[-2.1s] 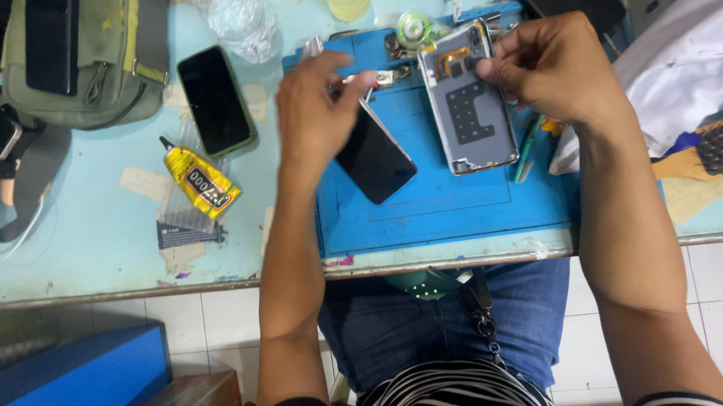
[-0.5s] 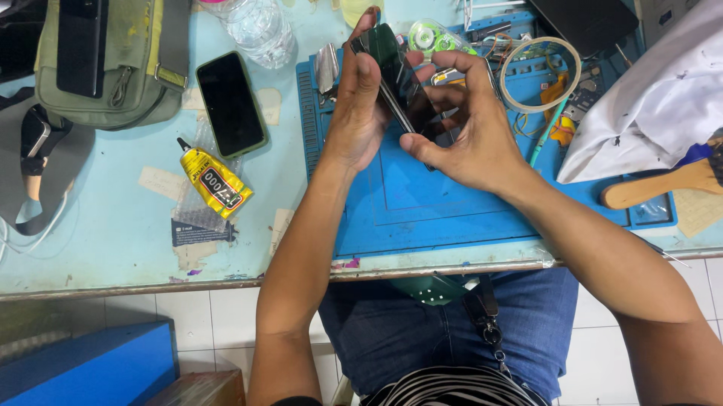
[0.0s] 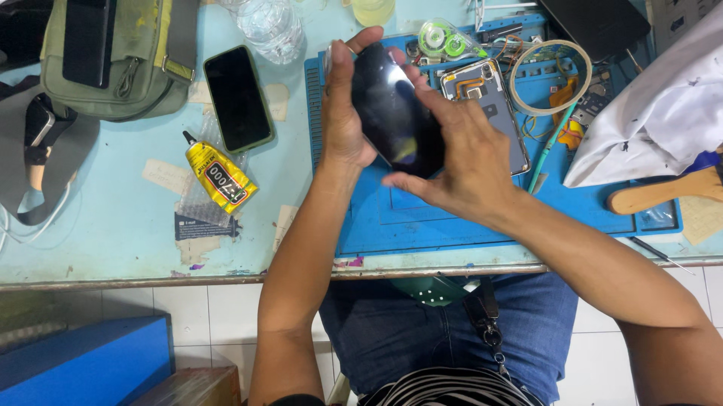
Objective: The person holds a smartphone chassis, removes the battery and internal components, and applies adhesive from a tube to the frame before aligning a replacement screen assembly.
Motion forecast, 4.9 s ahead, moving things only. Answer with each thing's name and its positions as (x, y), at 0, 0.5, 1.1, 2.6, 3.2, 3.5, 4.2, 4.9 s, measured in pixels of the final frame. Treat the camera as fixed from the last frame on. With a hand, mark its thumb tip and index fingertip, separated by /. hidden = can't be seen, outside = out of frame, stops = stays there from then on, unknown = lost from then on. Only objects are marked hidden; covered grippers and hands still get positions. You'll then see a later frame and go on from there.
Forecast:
phone screen assembly with orange flex cable: (396, 111) (384, 140) (382, 143) (384, 146) (383, 145) (386, 127) (381, 127) (381, 121)
phone chassis with battery: (396, 113) (392, 139) (390, 142) (392, 144) (391, 143) (386, 127) (381, 127) (381, 121)
left hand: (328, 53)/(378, 33) (299, 80)/(377, 65) (298, 73)/(388, 62) (302, 68)/(388, 65) (300, 68)/(387, 64) (330, 57)/(400, 48) (320, 53)/(404, 48) (311, 66)/(396, 52)
right hand: (394, 177)/(428, 89) (428, 137)/(422, 136) (428, 157)/(424, 156) (426, 159)/(423, 161) (425, 157)/(423, 160) (426, 139)/(421, 140) (412, 123)/(406, 122) (399, 169)/(394, 96)

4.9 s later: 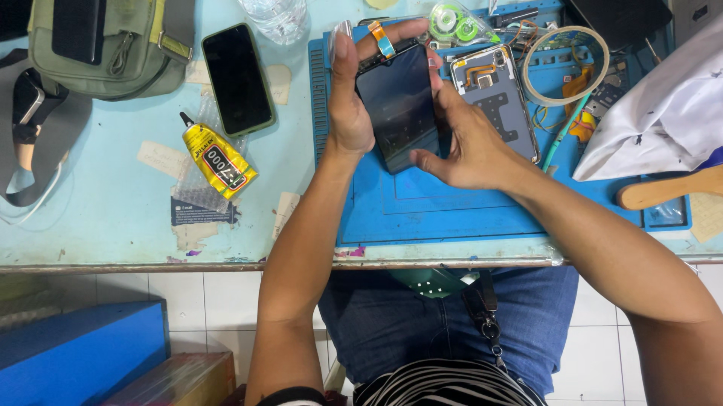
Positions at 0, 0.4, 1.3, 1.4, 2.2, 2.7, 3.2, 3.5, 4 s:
left hand: (330, 44)/(420, 34) (332, 44)/(416, 33) (359, 74)/(431, 45) (360, 79)/(433, 47) (359, 78)/(432, 39) (349, 61)/(421, 37) (333, 44)/(409, 28) (343, 43)/(412, 30) (331, 42)/(411, 28)
right hand: (412, 159)/(412, 82) (401, 173)/(434, 55) (398, 152)/(422, 73) (398, 150)/(421, 74) (410, 157)/(419, 77) (413, 145)/(418, 78) (422, 139)/(416, 99) (399, 153)/(423, 67) (420, 139)/(413, 97)

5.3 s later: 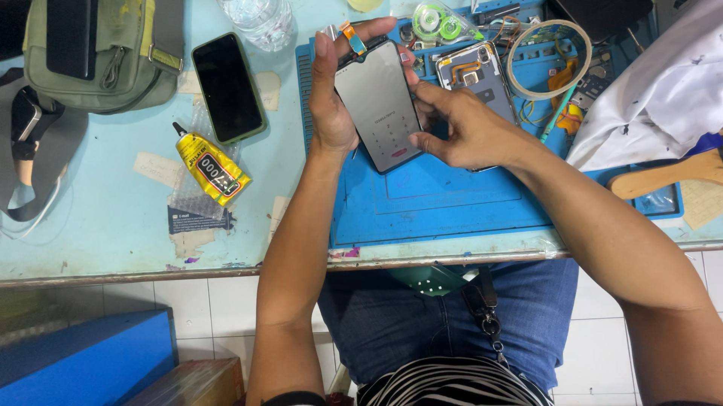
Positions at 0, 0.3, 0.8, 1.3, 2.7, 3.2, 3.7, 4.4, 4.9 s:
phone screen assembly with orange flex cable: (380, 107) (379, 105) (378, 105) (377, 101) (415, 52) (394, 58) (384, 55) (398, 51) (383, 53)
left hand: (310, 46)/(390, 25) (307, 41)/(390, 20) (307, 41)/(389, 20) (306, 37)/(386, 17) (385, 46)/(416, 38) (377, 43)/(403, 35) (358, 38)/(402, 39) (380, 43)/(414, 38) (354, 36)/(383, 21)
right hand: (415, 143)/(396, 88) (419, 148)/(397, 78) (418, 148)/(397, 81) (407, 160)/(400, 58) (422, 121)/(468, 8) (407, 133)/(437, 56) (408, 136)/(399, 110) (418, 122)/(416, 75) (426, 106)/(429, 61)

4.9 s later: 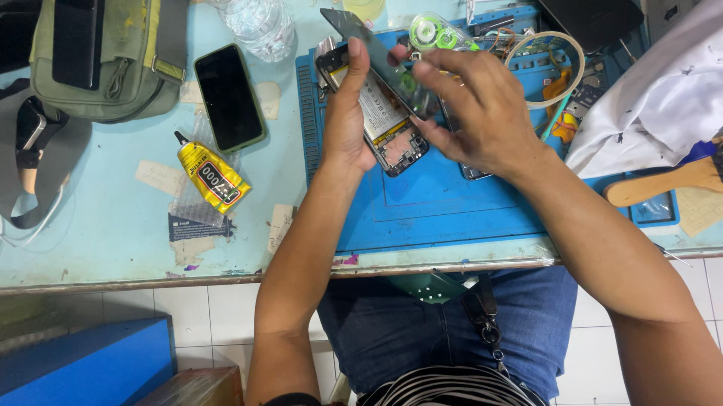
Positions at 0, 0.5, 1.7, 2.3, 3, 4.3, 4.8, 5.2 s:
phone screen assembly with orange flex cable: (377, 65) (510, 2) outside (589, 12) (577, 27) (551, 40) (556, 36) (507, 55)
phone chassis with battery: (374, 109) (366, 102) (387, 118) (412, 146) stops
yellow T-7000 glue tube: (212, 176) (212, 176) (212, 176) (212, 176) (225, 184) (298, 152) stops
clear bubble wrap sleeve: (198, 192) (198, 192) (198, 192) (198, 192) (198, 192) (188, 201) (111, 166) (387, 56)
left hand: (350, 49)/(378, 35) (349, 47)/(364, 32) (396, 72)/(402, 66) (434, 108)/(402, 79) (232, 132)/(166, 130) (265, 135)/(208, 120) (131, 183)/(128, 192) (358, 42)/(382, 30)
right hand: (420, 115)/(421, 73) (522, 16)/(532, 16) (543, 19)/outside outside (576, 3)/(576, 0) (559, 3)/(560, 5) (567, 6)/(570, 6) (500, 38)/(483, 29)

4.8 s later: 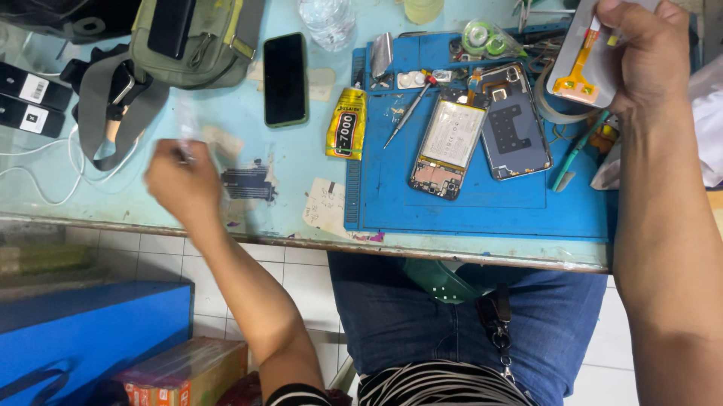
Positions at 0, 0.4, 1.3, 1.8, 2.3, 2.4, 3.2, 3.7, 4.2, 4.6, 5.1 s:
phone screen assembly with orange flex cable: (596, 47) (546, 56) (317, 66) (232, 140) (242, 145) stops
phone chassis with battery: (448, 141) (448, 141) (448, 141) (448, 141) (456, 148) (460, 148) (490, 62) (466, 89) (441, 77) (436, 76) (457, 78)
clear bubble wrap sleeve: (186, 122) (438, 50) (305, 65) (220, 144) (236, 147) stops
left hand: (198, 140)/(194, 148) (412, 38)/(435, 30) (318, 90)/(302, 60) (229, 150)/(219, 142) (478, 145)/(441, 82) (490, 152)/(460, 74) (381, 28)/(442, 45) (437, 50)/(499, 76) (419, 46)/(466, 61) (412, 46)/(463, 66) (425, 49)/(490, 66)
right hand: (611, 23)/(614, 23) (542, 43)/(527, 35) (547, 29)/(546, 28) (544, 26)/(547, 28) (568, 17)/(570, 17) (571, 18)/(577, 17) (512, 85)/(532, 37) (489, 89)/(530, 28) (459, 127)/(473, 115) (459, 125)/(475, 124) (494, 81)/(501, 56)

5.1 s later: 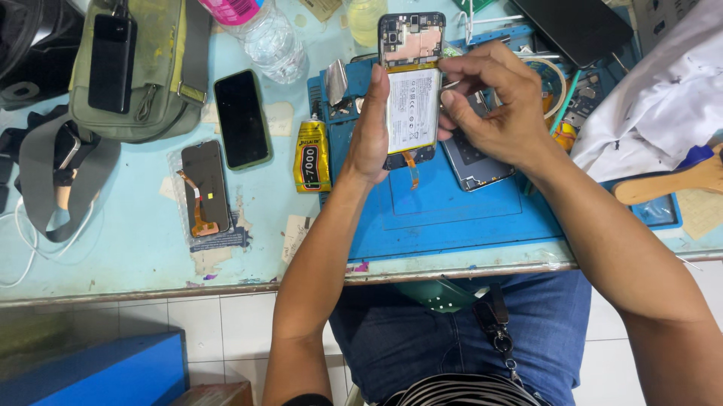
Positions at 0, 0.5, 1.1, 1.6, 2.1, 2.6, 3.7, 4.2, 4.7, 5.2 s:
phone chassis with battery: (411, 92) (410, 93) (425, 102) (426, 102) (429, 101) (431, 99) (388, 84) (379, 85) (383, 86) (371, 84)
left hand: (372, 73)/(441, 78) (365, 76)/(438, 75) (389, 82)/(449, 89) (388, 80)/(452, 78) (395, 82)/(443, 72) (397, 86)/(443, 78) (354, 65)/(410, 69) (340, 65)/(402, 70) (349, 72)/(404, 73) (333, 67)/(390, 54)
right hand: (446, 94)/(449, 69) (443, 96)/(446, 64) (453, 86)/(449, 73) (462, 77)/(462, 75) (442, 102)/(439, 83) (466, 81)/(453, 91) (421, 141)/(431, 140) (419, 142)/(422, 133) (418, 139)/(435, 144) (421, 122)/(434, 92)

